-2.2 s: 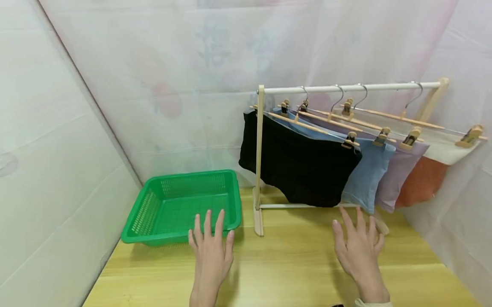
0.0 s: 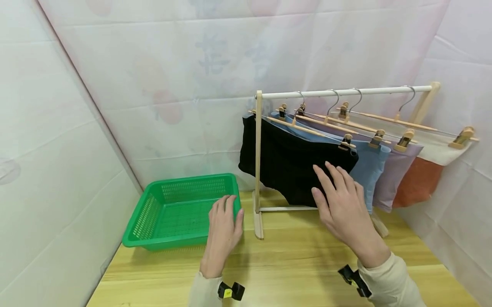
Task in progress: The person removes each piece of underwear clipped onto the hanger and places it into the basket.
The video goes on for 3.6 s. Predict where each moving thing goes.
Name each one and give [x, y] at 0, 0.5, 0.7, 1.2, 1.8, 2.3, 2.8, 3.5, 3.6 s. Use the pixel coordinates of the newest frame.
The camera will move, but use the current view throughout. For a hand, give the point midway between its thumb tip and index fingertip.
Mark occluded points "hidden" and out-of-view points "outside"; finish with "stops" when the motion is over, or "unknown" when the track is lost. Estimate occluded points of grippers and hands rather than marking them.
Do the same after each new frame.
left hand: [242, 204] [247, 199] [250, 197] [254, 194] [259, 179] [262, 167] stops
right hand: [318, 179] [320, 150] [321, 139] [315, 130] [315, 124] [316, 120] [313, 126] [302, 127] [302, 126]

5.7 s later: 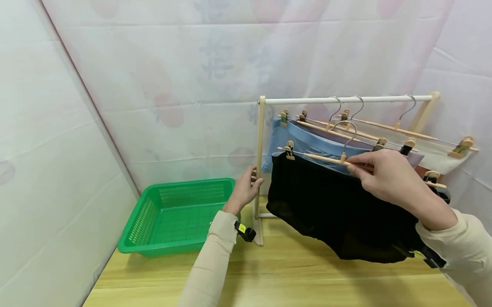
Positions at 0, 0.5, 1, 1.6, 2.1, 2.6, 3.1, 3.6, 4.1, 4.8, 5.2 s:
black underwear: [347, 210] [340, 217] [326, 229] [310, 237] [296, 235] [289, 236] [284, 238] [284, 238] [296, 250] stops
wooden clip hanger: [343, 162] [337, 176] [325, 189] [314, 199] [301, 196] [293, 197] [289, 199] [288, 200] [287, 201] [285, 200] [282, 201]
left hand: [265, 173] [270, 164] [276, 174] [267, 185] [257, 192] [253, 198] [250, 202] [251, 203] [250, 202] [270, 202] [282, 205]
right hand: [353, 165] [347, 181] [334, 194] [318, 204] [304, 200] [295, 201] [292, 203] [291, 205] [291, 206] [289, 206] [286, 208]

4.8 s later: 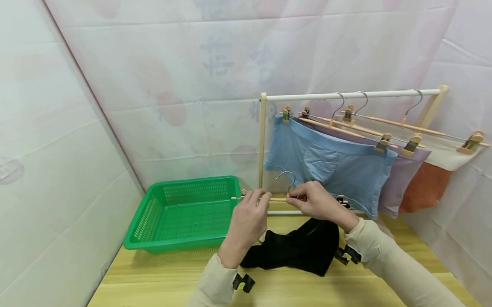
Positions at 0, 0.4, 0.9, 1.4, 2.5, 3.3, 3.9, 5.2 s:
wooden clip hanger: [288, 199] [284, 199] [282, 203] [281, 204] [278, 205] [278, 207] [281, 208] [282, 208]
left hand: [272, 200] [284, 203] [281, 207] [284, 207] [281, 209] [283, 211] stops
right hand: [291, 204] [288, 206] [287, 209] [300, 195] [330, 205] [333, 210] [335, 210] [304, 197]

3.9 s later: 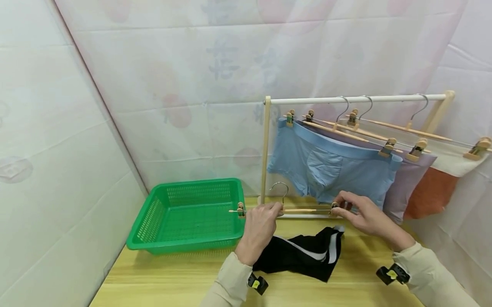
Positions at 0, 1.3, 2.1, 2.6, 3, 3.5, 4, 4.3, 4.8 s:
wooden clip hanger: [284, 211] [285, 211] [289, 212] [295, 213] [306, 209] [329, 201] [339, 197] [342, 196] [346, 193]
left hand: [287, 214] [288, 216] [289, 217] [297, 218] [302, 226] [312, 247] [312, 251] [319, 251] [325, 256]
right hand: [339, 214] [307, 200] [293, 220] [299, 220] [311, 214] [333, 206] [343, 202] [346, 201] [350, 198]

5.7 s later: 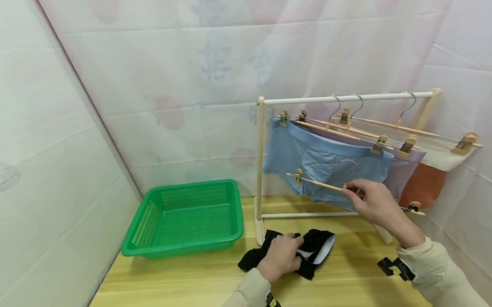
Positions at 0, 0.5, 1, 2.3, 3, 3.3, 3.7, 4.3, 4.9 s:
black underwear: [298, 252] [287, 243] [267, 219] [182, 217] [171, 224] [171, 227] stops
left hand: [302, 254] [292, 232] [263, 203] [175, 202] [155, 211] [155, 214] [180, 198] [242, 189] [264, 166]

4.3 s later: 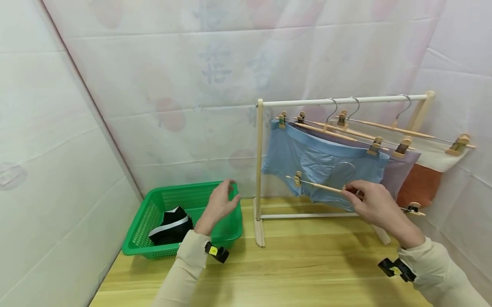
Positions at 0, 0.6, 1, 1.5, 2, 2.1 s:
wooden clip hanger: [344, 192] [344, 183] [338, 173] [326, 150] [311, 132] [306, 129]
left hand: [241, 189] [263, 166] stops
right hand: [348, 196] [347, 189] [341, 177] [329, 152] [314, 134] [312, 132]

